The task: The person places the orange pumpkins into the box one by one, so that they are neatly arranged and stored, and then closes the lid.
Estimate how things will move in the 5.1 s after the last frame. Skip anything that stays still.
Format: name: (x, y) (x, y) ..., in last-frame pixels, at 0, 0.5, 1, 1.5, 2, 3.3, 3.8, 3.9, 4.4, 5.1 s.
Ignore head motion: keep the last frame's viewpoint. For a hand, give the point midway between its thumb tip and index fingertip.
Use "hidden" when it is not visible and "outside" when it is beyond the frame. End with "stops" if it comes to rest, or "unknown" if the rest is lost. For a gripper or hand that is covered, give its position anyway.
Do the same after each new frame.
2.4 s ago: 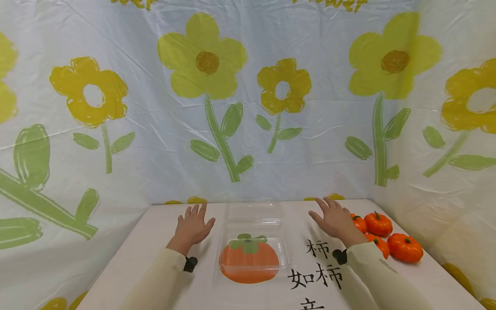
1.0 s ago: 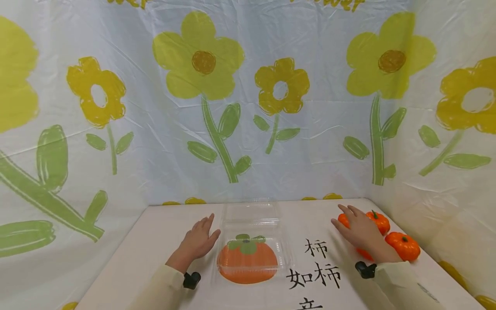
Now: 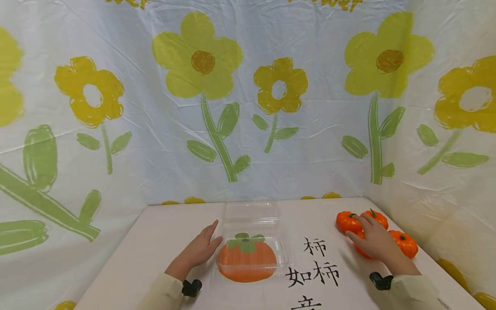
small orange pumpkin: (363, 245) (363, 245) (363, 245) (364, 242) (362, 243) (336, 230) (322, 224) (319, 223) (305, 221) (288, 219)
right hand: (353, 227) (360, 234) (362, 237) (362, 239) (363, 240) (339, 229) (326, 223) (322, 221) (308, 219) (289, 218)

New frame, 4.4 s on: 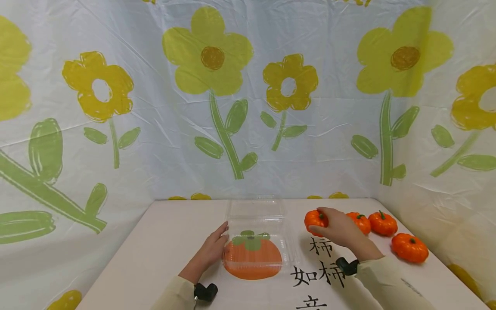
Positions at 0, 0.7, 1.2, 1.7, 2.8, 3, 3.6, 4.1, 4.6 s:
small orange pumpkin: (316, 222) (297, 220) (283, 223) (270, 230) (250, 244) (248, 246) (243, 250) stops
right hand: (315, 220) (296, 218) (281, 223) (267, 230) (247, 245) (244, 247) (239, 249) stops

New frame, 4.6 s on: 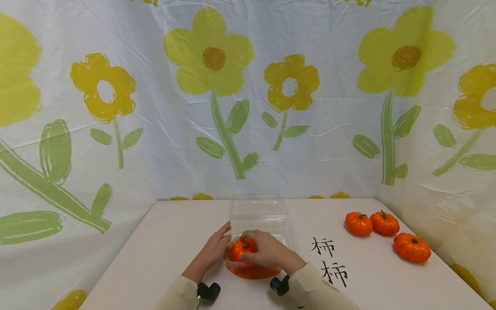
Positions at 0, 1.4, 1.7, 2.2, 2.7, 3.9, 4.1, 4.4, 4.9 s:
right hand: (241, 250) (269, 231) (277, 226) (295, 219) (310, 214) (344, 210) (347, 211) (350, 212) (357, 216)

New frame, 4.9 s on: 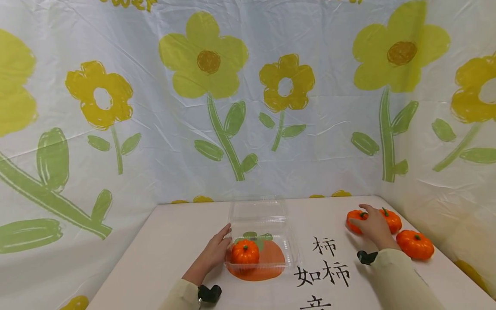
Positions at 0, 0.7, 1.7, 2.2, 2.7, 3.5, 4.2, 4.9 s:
small orange pumpkin: (357, 221) (357, 222) (355, 221) (350, 220) (343, 222) (329, 224) (314, 223) (298, 229)
right hand: (358, 214) (361, 217) (358, 220) (353, 219) (345, 220) (329, 222) (315, 221) (298, 226)

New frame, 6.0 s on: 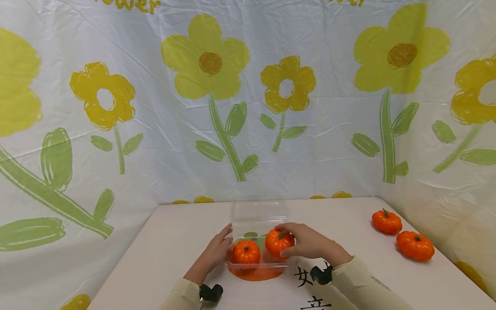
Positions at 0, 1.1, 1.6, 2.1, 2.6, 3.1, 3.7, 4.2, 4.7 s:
right hand: (279, 243) (277, 251) (277, 253) (276, 253) (279, 246) (287, 239) (304, 233) (321, 229) (337, 228)

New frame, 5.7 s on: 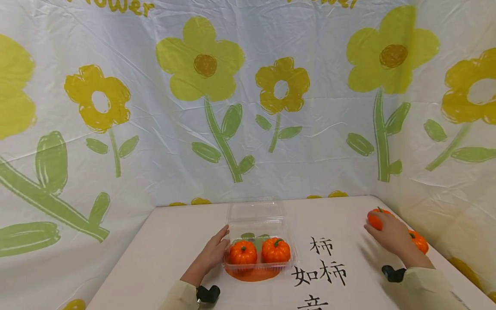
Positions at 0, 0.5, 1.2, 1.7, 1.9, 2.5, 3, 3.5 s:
small orange pumpkin: (416, 243) (416, 243) (416, 243) (407, 242) (407, 241) (398, 237) (385, 232) (371, 228)
right hand: (370, 222) (390, 224) (404, 231) (406, 236) (406, 236) (397, 233) (383, 231) (369, 225)

